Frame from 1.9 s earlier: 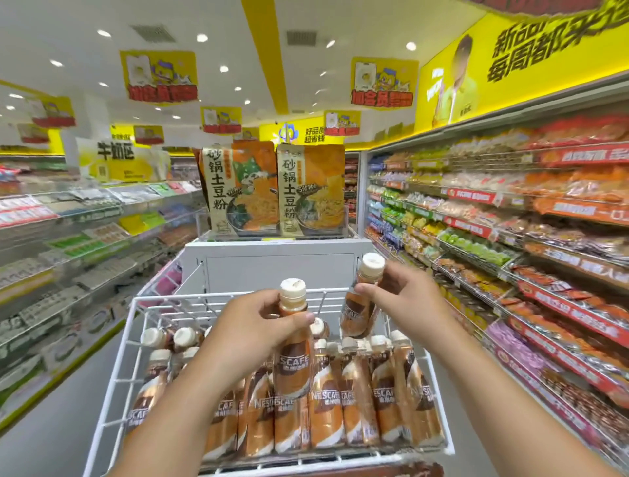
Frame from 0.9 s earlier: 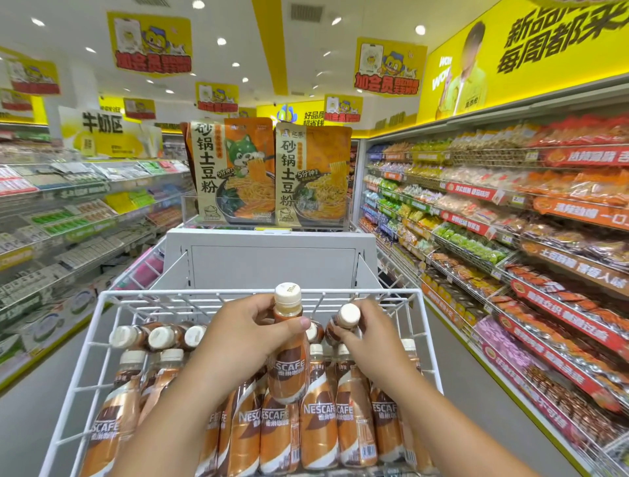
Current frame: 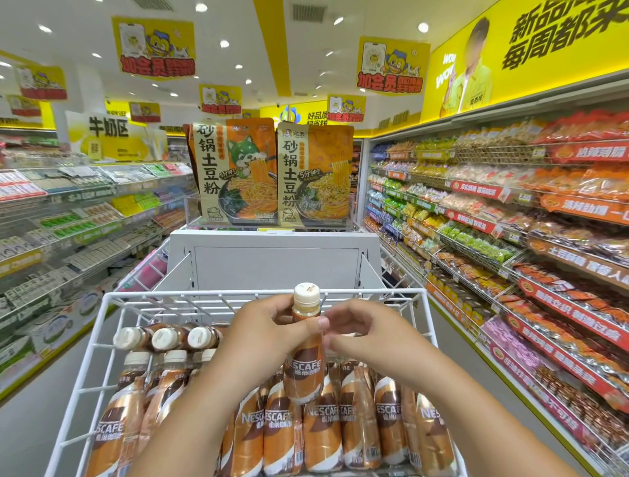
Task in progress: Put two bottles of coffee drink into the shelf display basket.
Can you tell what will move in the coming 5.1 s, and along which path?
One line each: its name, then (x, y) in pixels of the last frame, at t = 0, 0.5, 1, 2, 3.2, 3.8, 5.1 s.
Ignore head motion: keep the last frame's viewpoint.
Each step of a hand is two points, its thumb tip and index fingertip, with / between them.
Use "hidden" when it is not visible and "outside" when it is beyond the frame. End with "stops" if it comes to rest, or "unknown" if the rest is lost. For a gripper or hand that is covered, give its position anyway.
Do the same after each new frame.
brown Nescafe coffee bottle: (305, 346) (328, 351) (392, 304) (376, 326) (383, 327) (383, 327) hidden
left hand: (327, 318)/(321, 312) (321, 331)/(307, 294) (317, 383)/(296, 318) (306, 378)/(285, 317) (295, 378)/(283, 323) outside/(318, 417) unknown
right hand: (321, 342)/(321, 321) (320, 349)/(318, 321) (390, 309)/(391, 284) (378, 331)/(387, 322) (338, 374)/(350, 324) outside/(419, 410) unknown

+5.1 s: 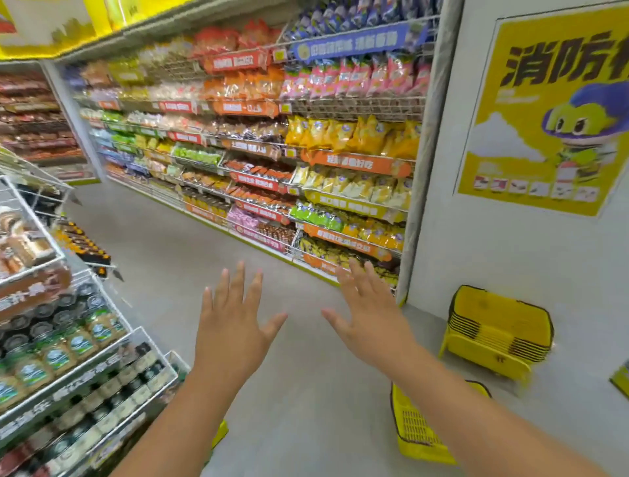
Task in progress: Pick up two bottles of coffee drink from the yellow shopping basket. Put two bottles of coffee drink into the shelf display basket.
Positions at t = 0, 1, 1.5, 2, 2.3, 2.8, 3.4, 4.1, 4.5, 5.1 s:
brown Nescafe coffee bottle: hidden (467, 448) (467, 448) (467, 448) (467, 448) (469, 446) (476, 389) (487, 255) (494, 228) (451, 250)
brown Nescafe coffee bottle: hidden (481, 451) (481, 451) (481, 451) (481, 452) (476, 455) (509, 406) (520, 257) (514, 217) (457, 222)
left hand: (282, 311)/(255, 280) (515, 308)/(491, 287) (495, 367)/(475, 350) (484, 426)/(466, 409) (478, 445)/(461, 424) (470, 439)/(470, 441) (487, 385)/(478, 381) (494, 249)/(492, 237) (501, 211)/(500, 203) (461, 214)/(456, 199)
right hand: (325, 307)/(338, 265) (534, 316)/(537, 300) (505, 366)/(503, 355) (487, 422)/(485, 404) (486, 445)/(482, 436) (483, 444)/(479, 445) (510, 392)/(516, 398) (530, 245)/(531, 237) (524, 201)/(521, 195) (467, 195)/(464, 190)

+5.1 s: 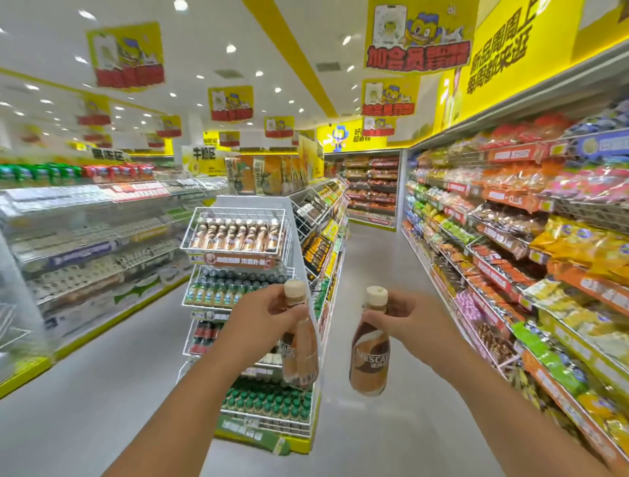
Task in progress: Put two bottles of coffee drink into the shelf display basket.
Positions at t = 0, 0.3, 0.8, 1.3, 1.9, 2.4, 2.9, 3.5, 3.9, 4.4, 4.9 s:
brown Nescafe coffee bottle: (299, 337) (182, 295) (105, 267) (183, 232) (221, 220) (233, 221) (243, 234) (250, 242) (251, 242) (248, 239) (247, 237)
brown Nescafe coffee bottle: (371, 343) (237, 297) (156, 267) (217, 236) (238, 225) (247, 224) (255, 235) stops
left hand: (301, 306)/(300, 290) (193, 270)/(194, 258) (112, 245)/(113, 237) (186, 221)/(186, 216) (224, 212)/(224, 209) (237, 211)/(237, 210) (247, 220)/(247, 220) (253, 224)/(252, 224) (253, 225)/(251, 222) (249, 225)/(249, 218) (247, 232)/(244, 220)
right hand: (358, 311)/(357, 304) (234, 271)/(233, 266) (147, 247)/(148, 243) (212, 223)/(213, 223) (235, 211)/(239, 216) (243, 211)/(246, 212) (252, 221)/(256, 224) (256, 225)/(259, 226) (256, 227)/(259, 229) (254, 226)/(261, 221) (255, 233)/(265, 224)

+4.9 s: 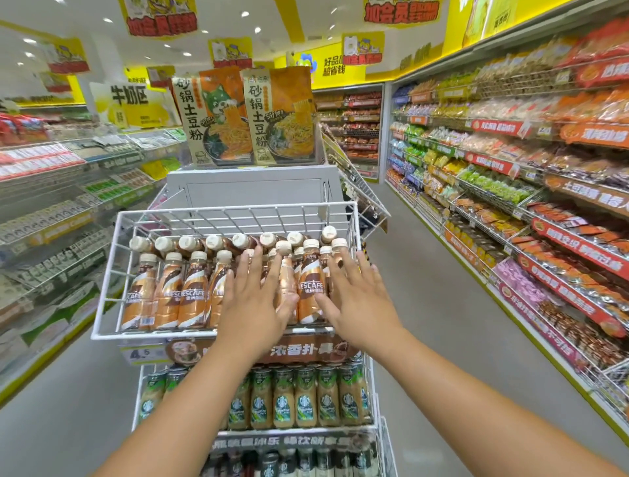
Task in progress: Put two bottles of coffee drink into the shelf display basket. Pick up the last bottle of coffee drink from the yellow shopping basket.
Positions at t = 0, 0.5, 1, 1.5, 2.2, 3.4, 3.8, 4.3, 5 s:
left hand: (294, 290)/(276, 250) (323, 339)/(298, 284) outside/(491, 432) unknown
right hand: (320, 290)/(332, 254) (374, 340)/(396, 292) outside unknown

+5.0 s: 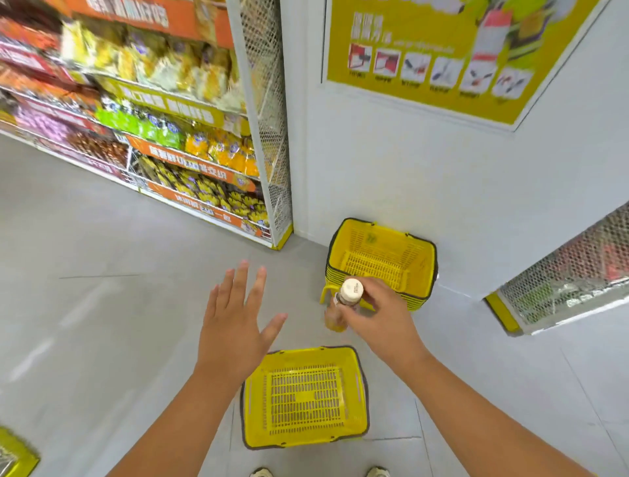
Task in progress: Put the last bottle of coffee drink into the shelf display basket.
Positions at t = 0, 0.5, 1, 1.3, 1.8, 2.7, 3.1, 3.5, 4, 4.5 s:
brown Nescafe coffee bottle: (343, 305) (329, 221) (273, 211) (161, 243) outside hidden hidden hidden hidden hidden
left hand: (280, 312)/(258, 272) (231, 238)/(209, 189) (163, 251)/(124, 202) outside unknown
right hand: (339, 308)/(344, 288) (319, 204)/(325, 169) (249, 192)/(246, 150) (100, 246)/(64, 206) unknown

